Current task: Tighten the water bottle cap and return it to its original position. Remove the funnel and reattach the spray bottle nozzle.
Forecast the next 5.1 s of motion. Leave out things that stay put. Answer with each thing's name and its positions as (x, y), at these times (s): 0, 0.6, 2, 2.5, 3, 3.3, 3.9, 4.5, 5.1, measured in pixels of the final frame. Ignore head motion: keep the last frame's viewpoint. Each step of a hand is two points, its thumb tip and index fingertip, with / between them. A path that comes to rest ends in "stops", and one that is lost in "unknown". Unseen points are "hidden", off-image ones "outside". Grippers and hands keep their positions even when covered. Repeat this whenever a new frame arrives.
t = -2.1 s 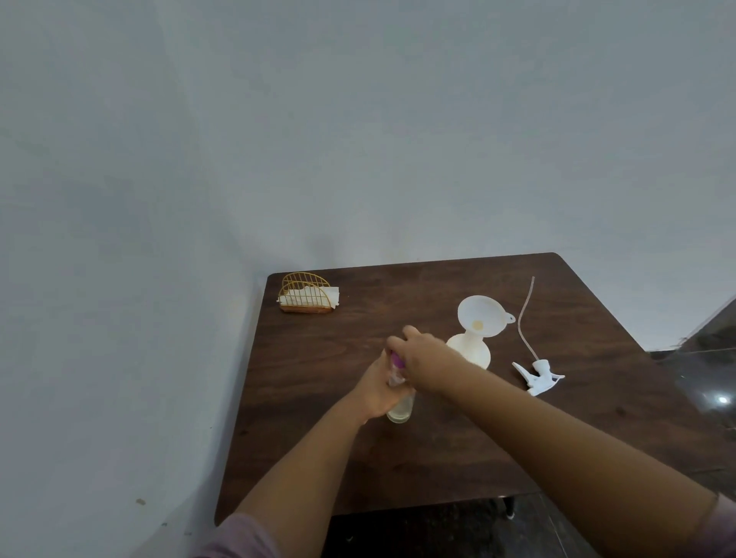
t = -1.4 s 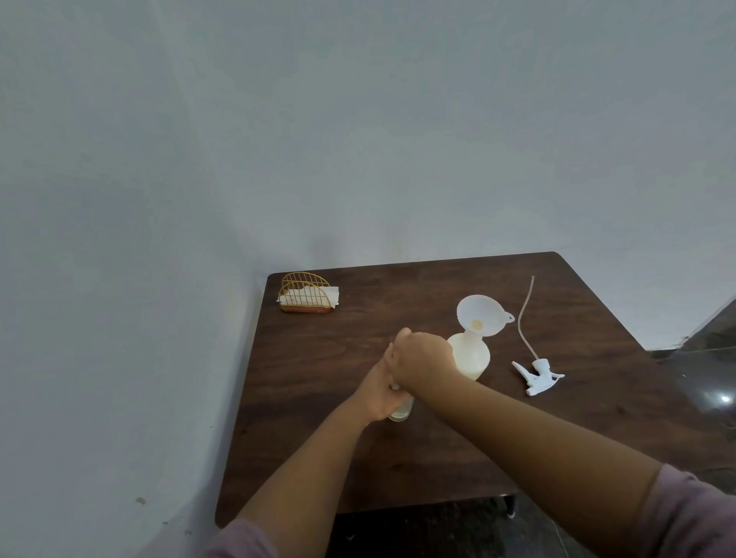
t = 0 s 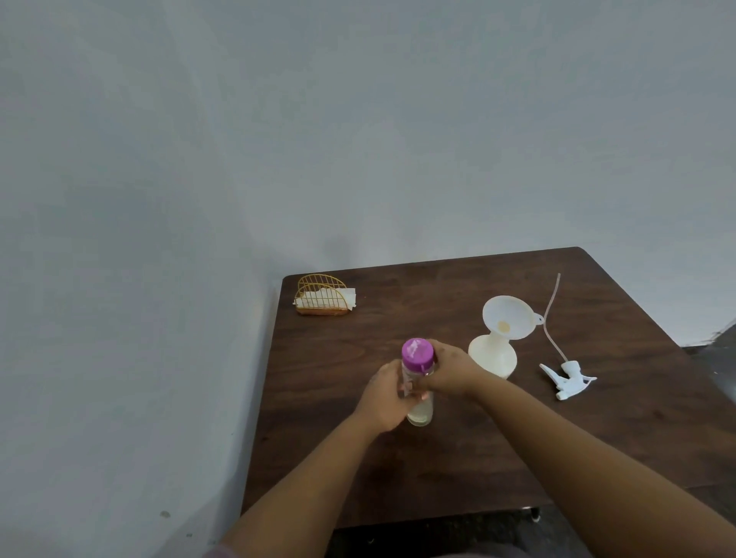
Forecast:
clear water bottle: (419, 388) (398, 268) (392, 261) stops
purple bottle cap: (417, 353) (398, 234) (391, 232) stops
white plastic funnel: (509, 318) (509, 318) (509, 318) (509, 318) (509, 318) (509, 318) (512, 301) (512, 303) (517, 299)
left hand: (427, 395)/(422, 369) (405, 261)/(396, 247) (348, 291)/(352, 275) (376, 287)/(365, 263) (452, 288)/(450, 288) (479, 306)/(474, 307) (506, 342)/(487, 323) (503, 341)/(489, 326) (485, 314)/(483, 311)
right hand: (409, 388)/(411, 347) (393, 254)/(397, 231) (392, 253)/(395, 233) (409, 254)/(414, 222) (494, 261)/(502, 251) (531, 292)/(535, 296) (536, 300)/(528, 292) (535, 299)/(528, 291) (537, 294)/(530, 293)

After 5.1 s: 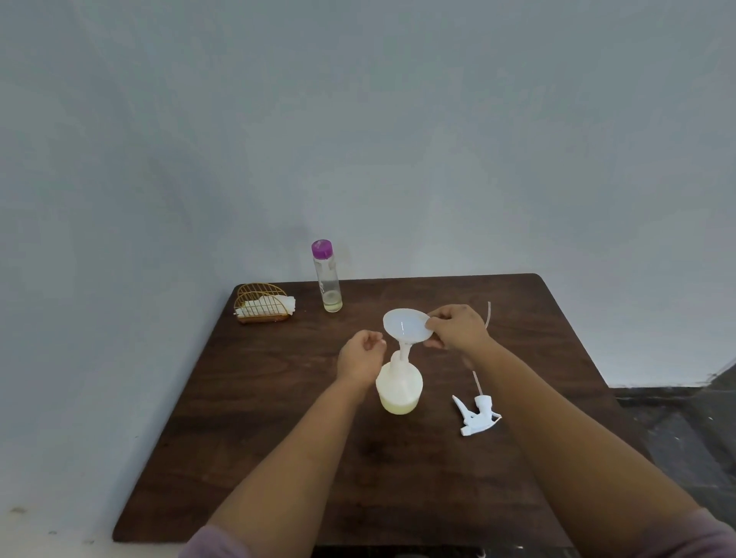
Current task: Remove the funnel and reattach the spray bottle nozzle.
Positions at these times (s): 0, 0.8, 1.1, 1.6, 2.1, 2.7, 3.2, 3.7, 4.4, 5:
white plastic funnel: (408, 328) (381, 261) (382, 281) (378, 296) stops
white spray nozzle with tube: (478, 416) (478, 416) (478, 416) (478, 416) (478, 416) (470, 417) (475, 420) (446, 348) (475, 308) (483, 306)
left hand: (379, 340)/(380, 337) (367, 264)/(366, 258) (374, 284)/(366, 281) (373, 301)/(362, 288) (379, 308)/(362, 294) (370, 358)/(363, 346) (376, 365)/(365, 352) (365, 332)/(359, 322) (371, 309)/(379, 316) (388, 328)/(386, 335)
right hand: (431, 324)/(425, 323) (402, 254)/(402, 263) (401, 280)/(399, 275) (397, 295)/(393, 292) (402, 301)/(403, 290) (449, 404)/(475, 384) (463, 435)/(477, 419) (433, 363)/(444, 356) (486, 278)/(460, 298) (459, 312)/(461, 307)

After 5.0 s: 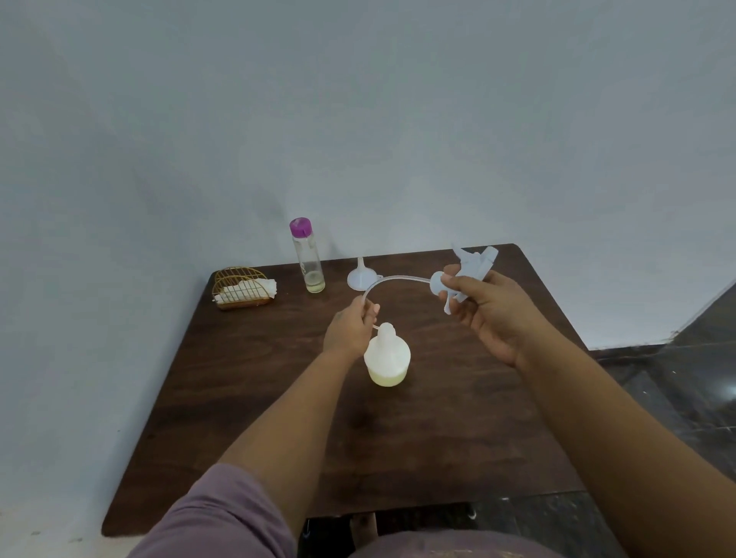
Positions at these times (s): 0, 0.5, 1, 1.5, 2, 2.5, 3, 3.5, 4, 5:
white spray nozzle with tube: (466, 273) (456, 269) (387, 300) (379, 314) (384, 314) (385, 319) (393, 321) (393, 325) stops
left hand: (373, 303)/(371, 310) (390, 323)/(384, 323) (391, 337)/(386, 326) (389, 342)/(388, 329) (389, 334)/(388, 324) (389, 337)/(383, 326) (388, 338)/(384, 328) (384, 340)/(385, 328) (385, 343)/(385, 331) (382, 347)/(380, 324)
right hand: (444, 277)/(445, 272) (448, 286)/(449, 262) (388, 314)/(388, 306) (380, 328)/(385, 320) (367, 338)/(389, 298) (386, 305)/(385, 295) (391, 344)/(396, 318) (370, 339)/(395, 317) (363, 342)/(382, 321) (385, 336)/(382, 325)

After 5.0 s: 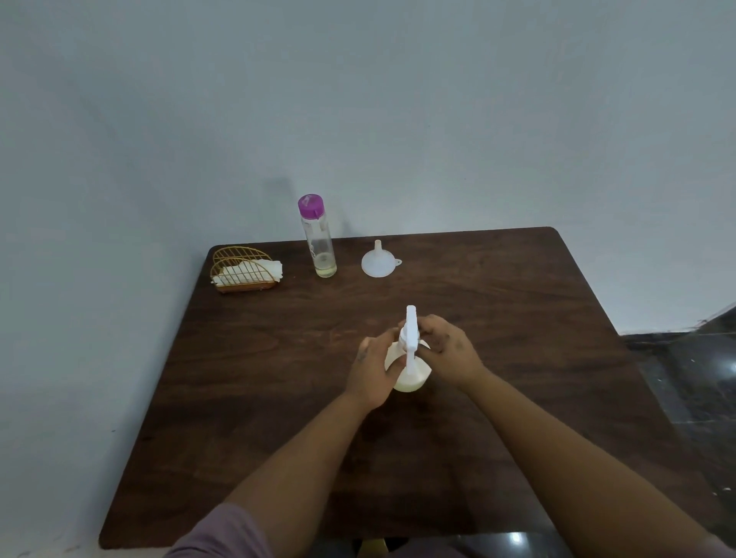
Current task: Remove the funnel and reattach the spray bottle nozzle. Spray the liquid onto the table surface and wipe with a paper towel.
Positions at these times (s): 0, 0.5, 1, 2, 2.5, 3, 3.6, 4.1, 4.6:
white spray nozzle with tube: (411, 330) (405, 332) (411, 346) (432, 421) (449, 466) (509, 496) (524, 343) (490, 231) (456, 196)
translucent spray bottle: (408, 368) (410, 368) (412, 387) (453, 532) outside outside (508, 439) (482, 284) (448, 237)
left hand: (405, 356)/(402, 328) (411, 355)/(401, 334) (441, 393)/(420, 352) (466, 489)/(467, 479) (489, 551)/(491, 535) outside (539, 411)/(550, 396) (502, 272)/(482, 245) (460, 235)/(436, 222)
right hand: (409, 346)/(406, 332) (402, 343)/(405, 335) (401, 368)/(412, 350) (402, 418)/(432, 418) (410, 454)/(450, 443) (467, 483)/(509, 481) (483, 384)/(512, 348) (460, 308)/(478, 266) (434, 243)/(458, 218)

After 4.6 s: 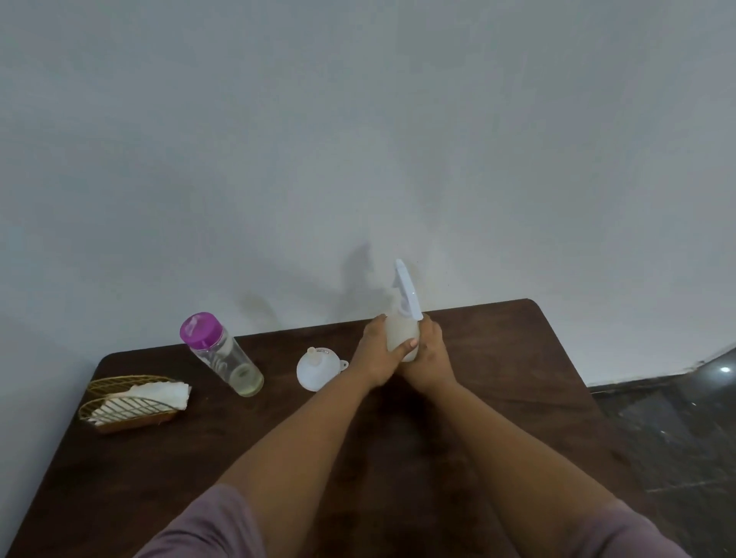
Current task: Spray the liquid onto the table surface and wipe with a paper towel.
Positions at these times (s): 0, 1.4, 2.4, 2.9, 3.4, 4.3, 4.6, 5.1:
white paper towel: hidden hidden (166, 393) (148, 391) (135, 386) (109, 373) (114, 380) (224, 469)
left hand: (416, 339)/(386, 314) (197, 482)/(171, 461) (123, 528)/(94, 470) (122, 530)/(96, 472) (125, 529)/(99, 471) (126, 530)/(100, 472) (127, 530)/(99, 471) (140, 526)/(118, 492)
right hand: (383, 351)/(412, 311) (256, 462)/(237, 459) (177, 396)/(179, 390) (154, 393)/(152, 379) (131, 376)/(145, 373) (105, 376)/(128, 357) (100, 368)/(121, 359) (219, 449)/(232, 452)

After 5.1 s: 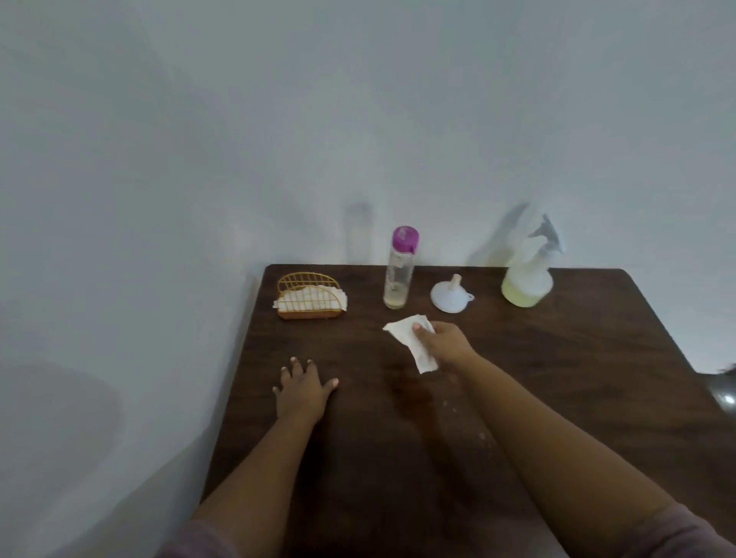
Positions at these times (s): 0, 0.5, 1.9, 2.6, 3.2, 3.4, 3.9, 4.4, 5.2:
white paper towel: (413, 339) (579, 407) (532, 451) (560, 456) (508, 460) (609, 404) (572, 420) (453, 487) (483, 454)
left hand: (336, 377)/(307, 356) (462, 521)/(383, 420) outside/(360, 453) outside/(353, 446) outside/(351, 444) (442, 557)/(352, 443) (447, 557)/(350, 443) outside/(351, 444) outside/(356, 444)
right hand: (415, 323)/(414, 331) (576, 423)/(575, 424) (500, 480)/(525, 450) (573, 438)/(580, 433) (522, 448)/(516, 440) (633, 421)/(627, 398) (590, 434)/(580, 417) (468, 492)/(452, 479) (497, 462)/(486, 439)

